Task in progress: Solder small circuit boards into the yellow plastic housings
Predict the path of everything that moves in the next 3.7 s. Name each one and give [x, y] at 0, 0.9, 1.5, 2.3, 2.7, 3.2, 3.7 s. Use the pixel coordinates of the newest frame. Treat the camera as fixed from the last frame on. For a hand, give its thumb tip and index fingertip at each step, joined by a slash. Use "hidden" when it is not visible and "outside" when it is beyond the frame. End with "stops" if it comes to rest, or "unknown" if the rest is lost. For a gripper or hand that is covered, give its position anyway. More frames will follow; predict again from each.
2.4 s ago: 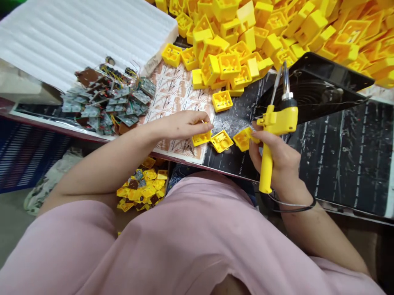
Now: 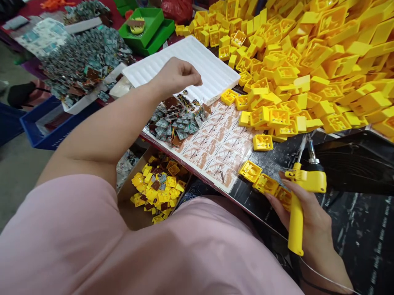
yellow soldering gun: [304, 184] [274, 168] [305, 196] [316, 201] [345, 235] [289, 211] [289, 211]
yellow plastic housing: [266, 185] [256, 180] [268, 184] stops
small wired circuit board: hidden [225, 122] [210, 162] [223, 157] hidden hidden hidden
right hand: [269, 195]/[285, 179] [248, 183]/[252, 169] [272, 196]/[278, 196] [282, 216]/[297, 198] [366, 247]/[359, 220] [283, 218]/[299, 227] [283, 219]/[299, 231]

